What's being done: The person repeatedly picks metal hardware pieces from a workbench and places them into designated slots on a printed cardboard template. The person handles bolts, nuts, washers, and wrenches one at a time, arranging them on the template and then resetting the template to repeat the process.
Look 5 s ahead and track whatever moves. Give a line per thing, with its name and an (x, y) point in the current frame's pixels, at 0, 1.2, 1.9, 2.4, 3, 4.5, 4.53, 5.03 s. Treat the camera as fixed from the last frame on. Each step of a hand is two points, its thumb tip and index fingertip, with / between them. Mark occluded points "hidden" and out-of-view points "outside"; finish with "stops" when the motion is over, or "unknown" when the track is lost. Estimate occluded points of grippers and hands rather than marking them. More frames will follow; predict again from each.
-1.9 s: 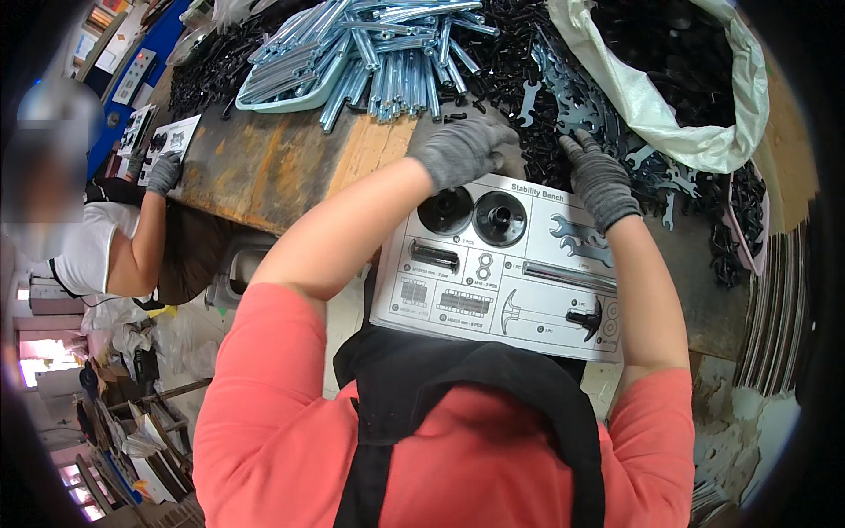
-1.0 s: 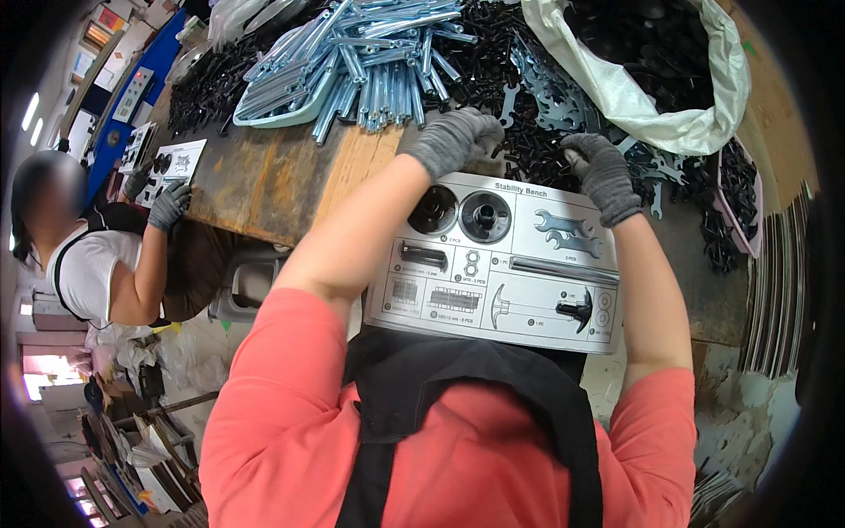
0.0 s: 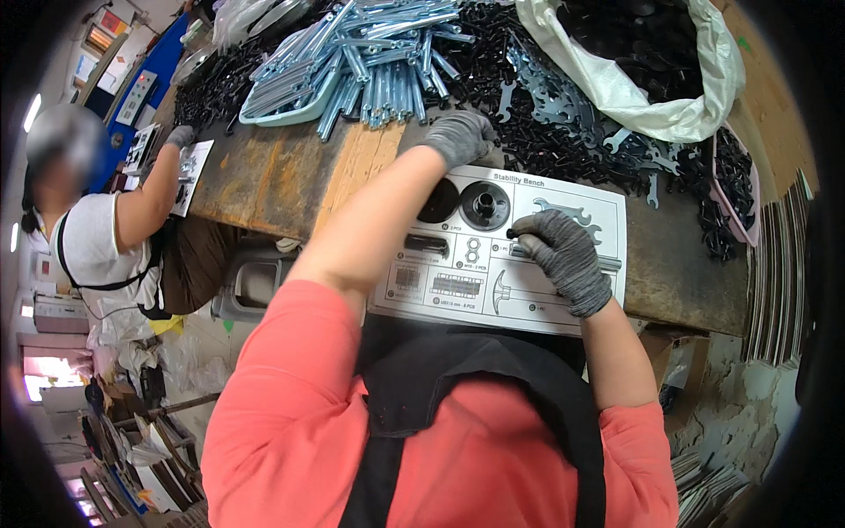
printed cardboard template: (496, 248) (496, 248) (497, 248) (493, 247) (395, 244) (256, 200) (269, 189) (269, 189)
printed cardboard template: hidden hidden hidden hidden (571, 226) (461, 247) (460, 248) (500, 252)
bunch of short black bolts: (512, 234) (428, 279) (413, 280) (208, 225) stops
left hand: (491, 156)/(485, 142) (418, 298)/(417, 269) (412, 296)/(401, 263) (381, 300)/(370, 270) (289, 283)/(311, 259) (294, 216)/(286, 200) (322, 218)/(315, 199) (417, 237)/(409, 201)
right hand: (521, 242)/(517, 232) (436, 294)/(438, 286) (631, 271)/(634, 251) (624, 279)/(623, 253) (544, 277)/(534, 246) (631, 276)/(638, 257) (627, 274)/(634, 255) (651, 224)/(658, 206)

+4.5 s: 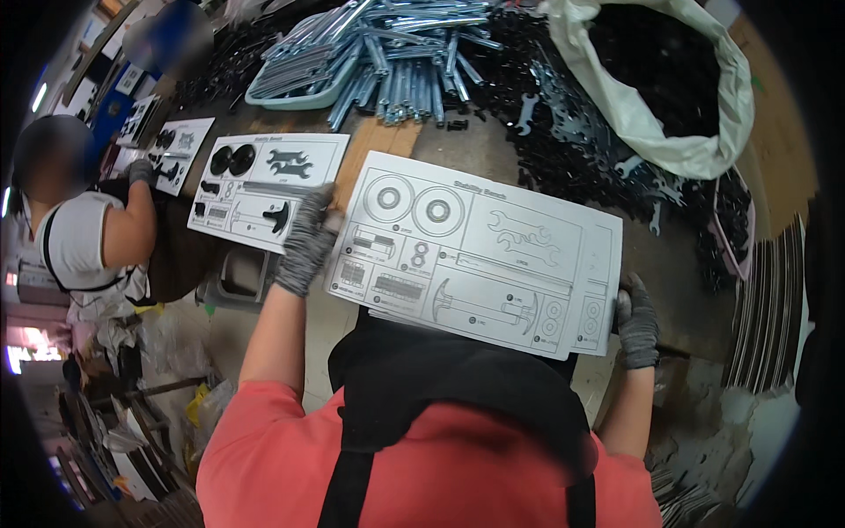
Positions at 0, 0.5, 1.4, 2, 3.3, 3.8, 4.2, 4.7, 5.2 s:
printed cardboard template: (457, 253) (505, 264) stops
flat silver wrench: hidden hidden hidden (635, 223) (571, 242) stops
flat silver wrench: hidden hidden hidden (641, 235) (575, 258) stops
silver metal rod: hidden hidden hidden hidden hidden hidden hidden (378, 134) (562, 257)
left hand: (325, 213)/(318, 192) (423, 242)/(419, 205) (448, 254)/(444, 216) (540, 234)/(542, 184) (531, 237)/(551, 232) (418, 95)/(397, 74) (392, 90)/(374, 103) (385, 124)/(385, 135) (504, 272)/(498, 252)
right hand: (621, 295)/(629, 277) (649, 249)/(656, 232) (655, 197)/(656, 193) (629, 228)/(624, 226) (584, 275)/(595, 257) (613, 287)/(620, 272) (656, 287)/(662, 277) (697, 285)/(706, 272) (701, 281)/(702, 278)

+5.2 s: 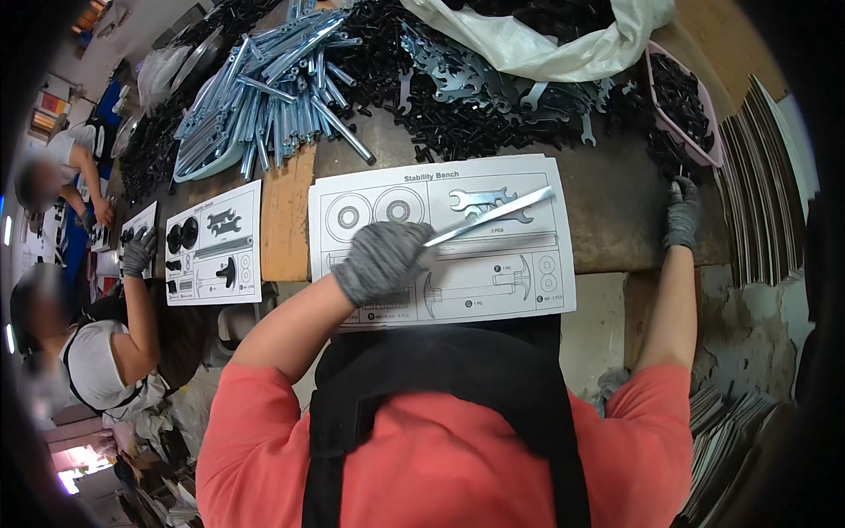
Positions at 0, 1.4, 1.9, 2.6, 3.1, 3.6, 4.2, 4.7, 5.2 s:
silver metal rod: (486, 218) (483, 246) stops
black round plastic disc: hidden hidden hidden (378, 168) (353, 221) stops
black round plastic disc: hidden hidden hidden (393, 177) (407, 211) stops
left hand: (432, 253)/(422, 236) (336, 262)/(325, 231) (375, 238)/(364, 205) (378, 202)/(368, 173) (344, 230)/(344, 204) (363, 210)/(354, 183) (379, 102)/(380, 99) (388, 107)/(391, 105) (322, 177)/(327, 161)
right hand: (676, 187)/(676, 183) (530, 252)/(530, 236) (536, 42)/(533, 18) (417, 158)/(403, 140) (418, 206)/(415, 191) (421, 203)/(417, 181) (402, 71)/(398, 60) (390, 49)/(394, 44) (397, 137)/(385, 126)

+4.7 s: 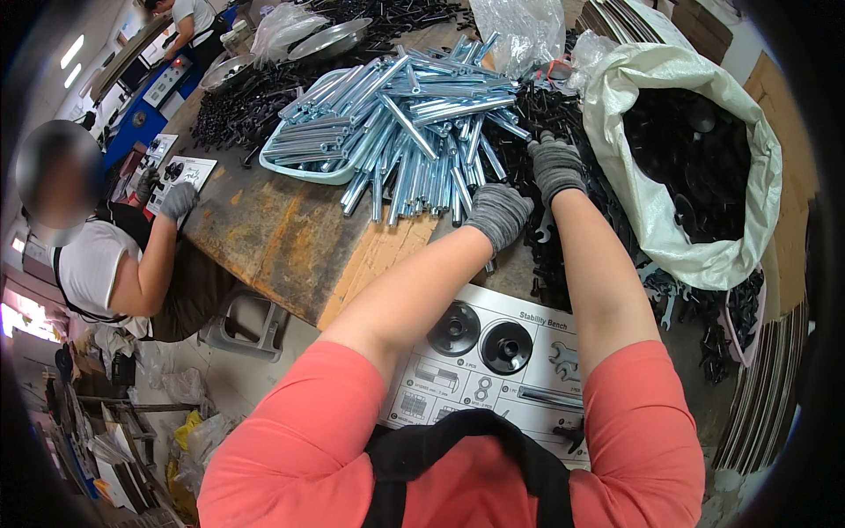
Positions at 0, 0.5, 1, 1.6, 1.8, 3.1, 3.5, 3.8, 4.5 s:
long black bolt: hidden (446, 255) (417, 351) (420, 353) (423, 355) (441, 366) stops
long black bolt: hidden (524, 253) (467, 381) (463, 380) (460, 379) (439, 374) stops
left hand: (520, 212)/(521, 209) (442, 266)/(451, 249) (403, 356)/(403, 344) (415, 354)/(411, 348) (422, 362)/(416, 357) (433, 353)/(439, 319) (460, 322)/(467, 295) (520, 288)/(529, 268) (532, 270)/(544, 262)
right hand: (543, 150)/(546, 144) (536, 271)/(528, 250) (473, 393)/(478, 384) (466, 381)/(471, 372) (462, 389)/(467, 379) (509, 354)/(509, 328) (514, 350)/(513, 326) (556, 298)/(559, 273) (575, 277)/(575, 270)

